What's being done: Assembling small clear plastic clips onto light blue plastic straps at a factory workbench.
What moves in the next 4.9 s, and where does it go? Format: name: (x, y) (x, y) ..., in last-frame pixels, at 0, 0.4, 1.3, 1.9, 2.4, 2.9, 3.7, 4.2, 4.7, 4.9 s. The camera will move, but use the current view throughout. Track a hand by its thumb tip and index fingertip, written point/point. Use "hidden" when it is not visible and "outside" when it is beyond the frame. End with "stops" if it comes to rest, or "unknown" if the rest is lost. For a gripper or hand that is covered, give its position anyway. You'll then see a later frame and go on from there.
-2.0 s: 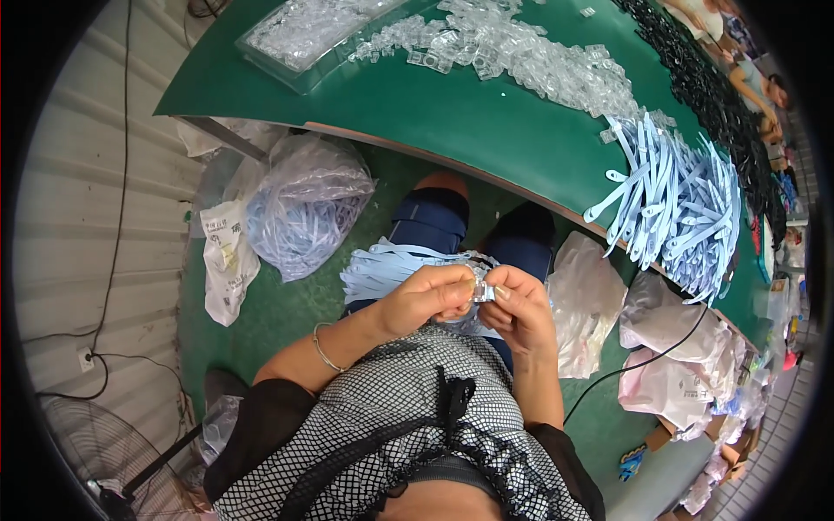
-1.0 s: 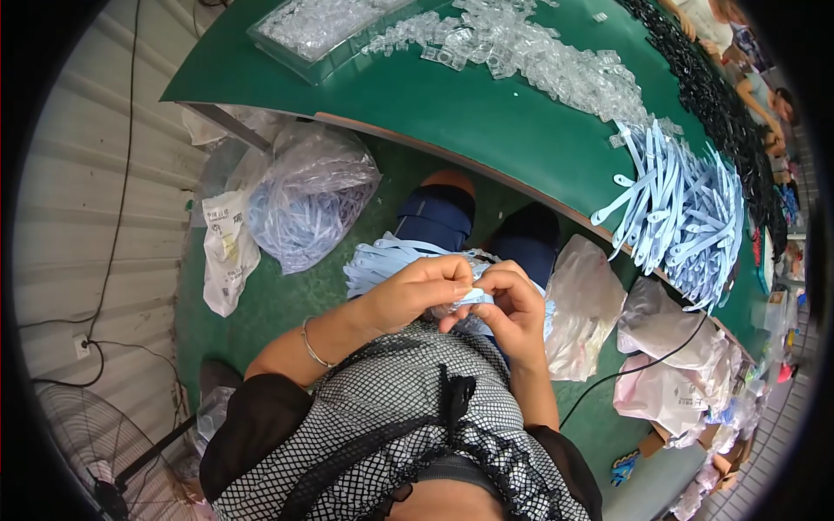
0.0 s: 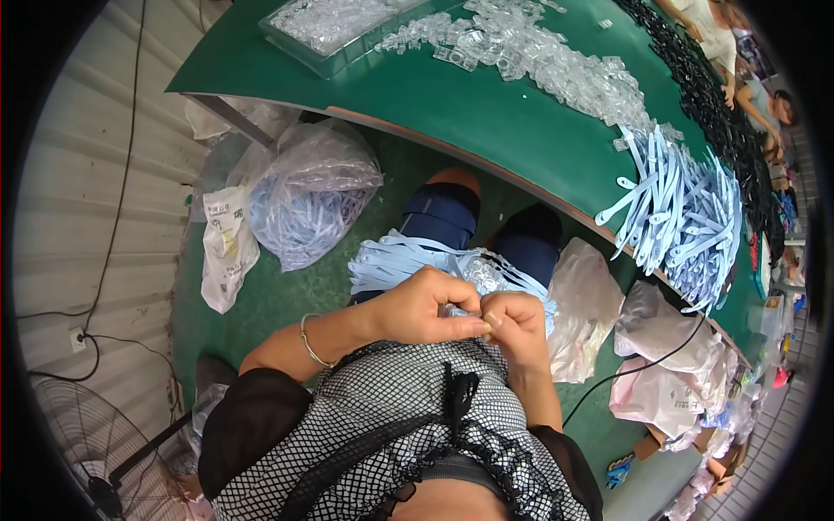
light blue strap with clear clip: (467, 311) (497, 304) hidden hidden hidden hidden hidden hidden hidden hidden
bundle of light blue straps with clips: (443, 268) (443, 268) (476, 291) (478, 301) (530, 309) (545, 353) (540, 348) (534, 361) (567, 345) (567, 345)
translucent plastic bag: hidden hidden hidden (556, 314) (556, 314) (556, 314) (557, 344) (563, 354) (575, 355) (601, 350)
left hand: (475, 331)/(470, 323) (486, 300)/(479, 313) (401, 301)/(410, 273) (388, 295)/(395, 265) (441, 289)/(457, 268) (533, 354)/(534, 342) (576, 303)/(569, 298) (578, 328)/(569, 307) (566, 340)/(553, 334) (572, 309)/(569, 309)
right hand: (482, 314)/(484, 329) (481, 308)/(497, 289) (512, 334)/(532, 289) (500, 333)/(516, 313) (525, 331)/(532, 322) (506, 355)/(522, 348) (528, 368)/(540, 362) (515, 371)/(536, 373) (540, 344)/(535, 345) (610, 310)/(604, 311)

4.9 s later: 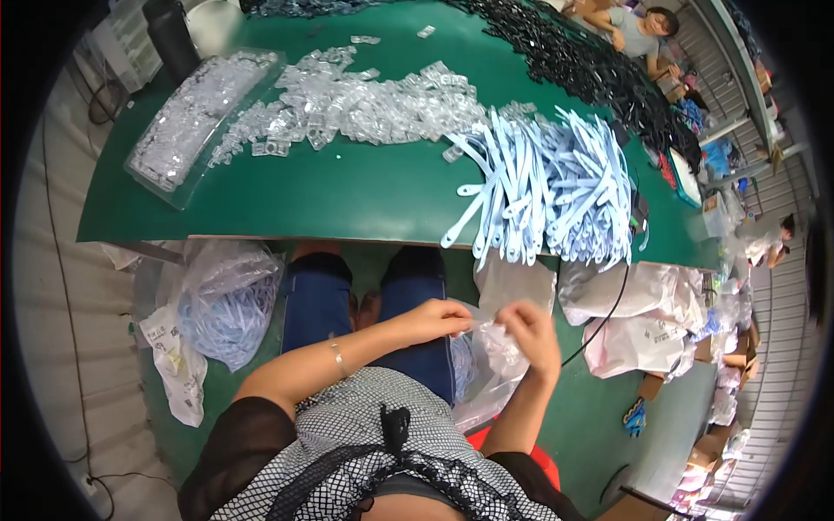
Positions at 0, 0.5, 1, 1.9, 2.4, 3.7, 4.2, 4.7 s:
translucent plastic bag: (487, 365) (466, 354) stops
clear plastic clip: hidden hidden hidden (418, 202) (365, 300) (353, 312) (350, 323) (343, 340)
light blue plastic strap: hidden hidden hidden (544, 139) (387, 284) (371, 314) (363, 321) (357, 329)
light blue plastic strap: hidden hidden hidden (544, 123) (390, 269) (381, 300) (378, 300) (360, 296)
left hand: (468, 326)/(470, 326) (373, 253)/(378, 245) (425, 151)/(421, 138) (406, 220)/(412, 213) (351, 292)/(365, 300) (356, 309)/(356, 310) (348, 308)/(359, 310) (346, 328)/(342, 334)
right hand: (506, 313)/(501, 316) (528, 162)/(544, 157) (528, 157)/(537, 153) (554, 152)/(528, 140) (402, 290)/(382, 277) (373, 318)/(375, 310) (361, 330)/(364, 309) (358, 337)/(355, 316)

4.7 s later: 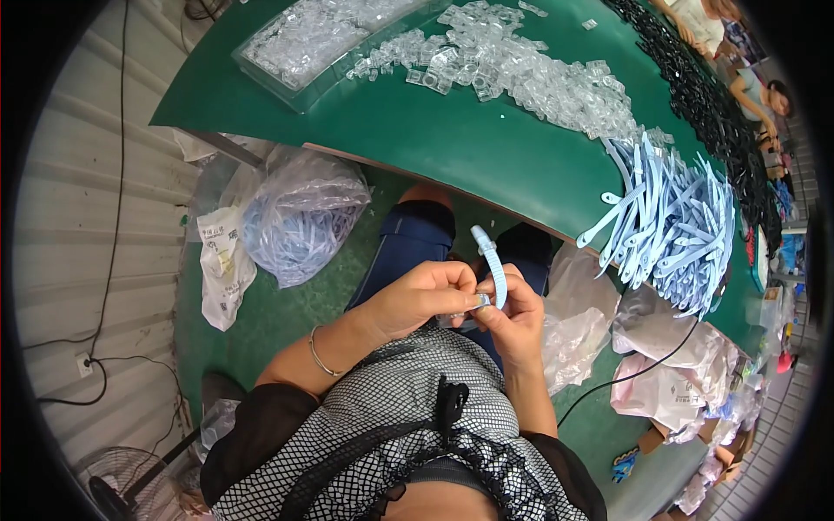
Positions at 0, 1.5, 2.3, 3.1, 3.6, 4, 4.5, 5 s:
clear plastic clip: (467, 307) hidden (466, 303) (430, 250) (451, 279) (453, 273) (456, 278) (454, 293)
light blue plastic strap: (483, 301) (481, 315) (484, 299) (451, 285) (427, 315) (448, 321) (445, 331) hidden
light blue plastic strap: (495, 267) (511, 278) (486, 275) (469, 264) (476, 268) (466, 293) (476, 299) (481, 298)
left hand: (475, 297)/(467, 301) (472, 309)/(466, 320) (468, 292)/(469, 313) (427, 248)/(440, 248) (446, 266)/(454, 288) (436, 255)/(438, 288) (446, 268)/(451, 292) (458, 294)/(459, 295)
right hand: (481, 308)/(483, 286) (505, 310)/(494, 333) (480, 308)/(478, 286) (479, 290)/(468, 273) (475, 292)/(472, 282) (474, 298)/(475, 288) (469, 302)/(475, 290) (505, 299)/(491, 308)

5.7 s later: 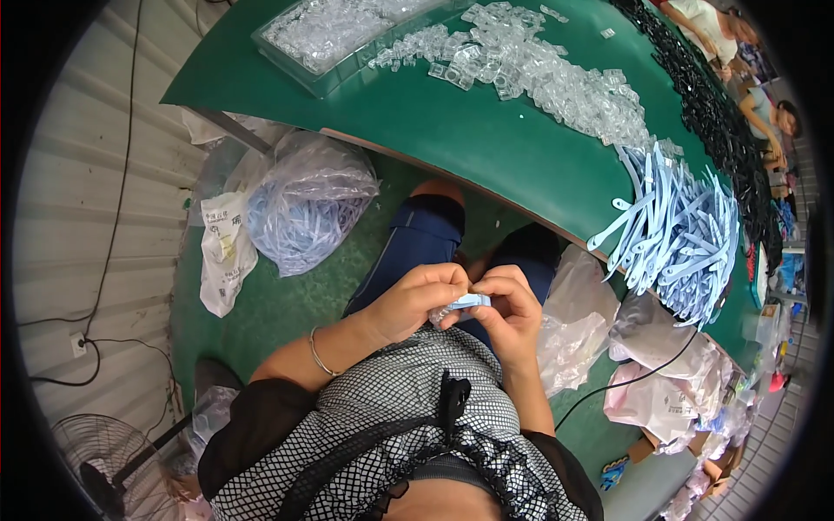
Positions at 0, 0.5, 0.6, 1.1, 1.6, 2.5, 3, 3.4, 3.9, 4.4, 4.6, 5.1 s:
clear plastic clip: (446, 310) (456, 292) (458, 289) (459, 310) (466, 308) (477, 304) (484, 305) (482, 310) (476, 310) (469, 306) stops
light blue plastic strap: (472, 301) (480, 302) (484, 290) (474, 313) (480, 277) (502, 303) (508, 309) (507, 313) (506, 321) stops
pile of clear plastic clips: (542, 73) (542, 73) (542, 73) (542, 73) (542, 73) (542, 73) (542, 73) (542, 73) (542, 73) (542, 73) (542, 73) (557, 83)
left hand: (460, 288)/(464, 299) (471, 298)/(468, 291) (473, 298)/(469, 287) (476, 325)/(476, 328) (478, 306)/(476, 318) (475, 300)/(475, 312) (482, 302)/(475, 312) (480, 308)/(475, 316) (410, 301)/(414, 287) (402, 284)/(404, 264) (468, 266)/(468, 253) (547, 44)/(542, 17)
right hand: (470, 309)/(478, 288) (466, 308)/(480, 288) (481, 297)/(491, 288) (486, 313)/(482, 329) (474, 319)/(483, 291) (495, 316)/(505, 294) (502, 323)/(517, 300) (500, 327)/(514, 304) (504, 332)/(510, 320) (658, 211)/(661, 208) (654, 184)/(666, 178) (659, 182)/(667, 177)

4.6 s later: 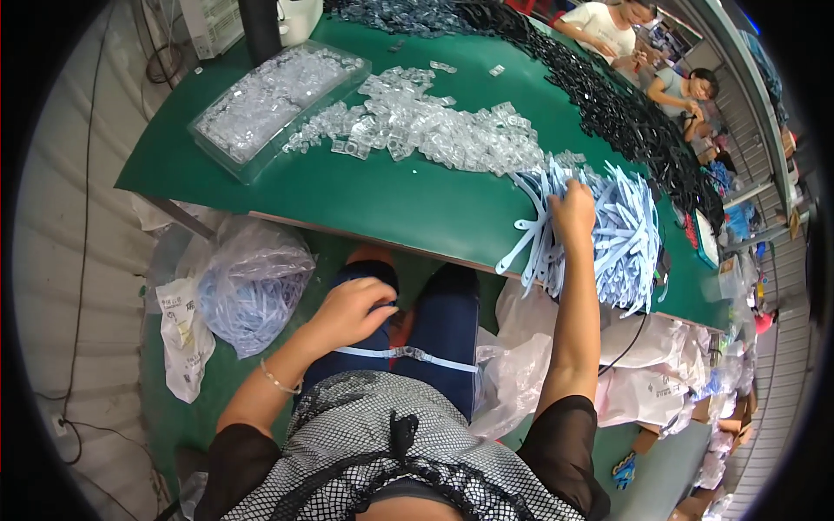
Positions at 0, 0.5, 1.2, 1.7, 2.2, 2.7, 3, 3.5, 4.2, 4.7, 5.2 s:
pile of clear plastic clips: (437, 129) (448, 130) (458, 151) (473, 167) (460, 155) (467, 170) (458, 170) stops
clear plastic clip: hidden hidden hidden hidden hidden hidden hidden (456, 237) (419, 309) (415, 310) (422, 322)
light blue plastic strap: hidden hidden (556, 183) (552, 189) (557, 183) (598, 181) (626, 201) (516, 270) (435, 320) stops
light blue plastic strap: hidden hidden hidden hidden hidden (603, 167) (640, 179) (538, 274) (455, 347) (447, 354) (463, 349)
left hand: (390, 312)/(388, 300) (431, 98)/(424, 73) (470, 92)/(461, 78) (496, 88)/(487, 77) (475, 127)/(469, 113) (478, 157)/(483, 146) (469, 136)/(490, 132) (446, 238)/(458, 238) (403, 299)/(415, 318) (399, 301)/(410, 323) (413, 320)/(419, 326)
right hand: (558, 194)/(569, 186) (564, 191)/(571, 184) (559, 196)/(562, 192) (554, 205)/(559, 196) (560, 195)/(564, 188) (595, 185)/(598, 177) (637, 191)/(636, 182) (513, 274)/(498, 264) (442, 322)/(440, 304) (439, 323)/(439, 306) (436, 325)/(436, 308)

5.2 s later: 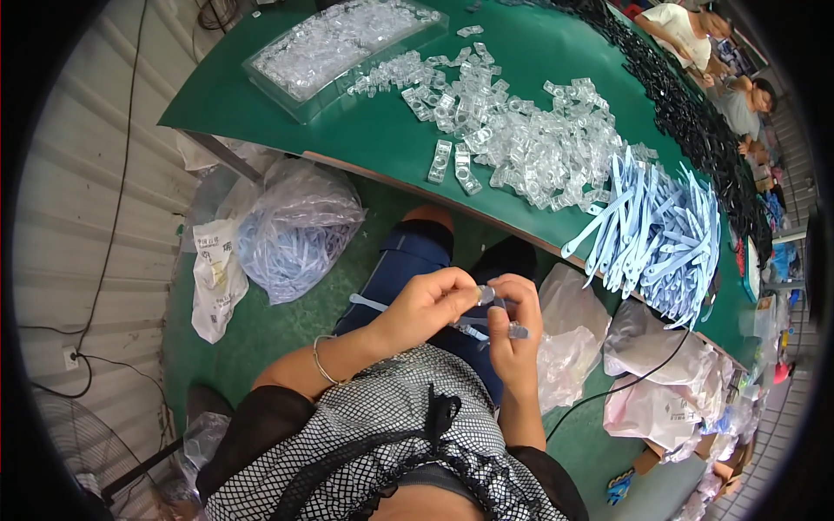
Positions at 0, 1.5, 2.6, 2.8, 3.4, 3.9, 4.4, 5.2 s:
clear plastic clip: (480, 296) (458, 327) hidden hidden (451, 317) (449, 298) (463, 286) (466, 295)
light blue plastic strap: (494, 300) (467, 323) (467, 306) (473, 331) (476, 313) (474, 308) (459, 328) (446, 347)
light blue plastic strap: (517, 332) (515, 319) (508, 318) (513, 316) (514, 318) (512, 321) (484, 313) (476, 309)
left hand: (471, 292)/(474, 300) (454, 316)/(449, 318) (469, 345)/(463, 347) (465, 310)/(466, 335) (448, 305)/(449, 317) (449, 299)/(450, 304) (475, 302)/(473, 292) (451, 278)/(454, 309)
right hand: (494, 301)/(497, 283) (470, 327)/(472, 310) (485, 329)/(478, 348) (491, 325)/(482, 341) (465, 324)/(476, 301) (461, 321)/(473, 297) (472, 306)/(475, 291) (476, 308)/(479, 303)

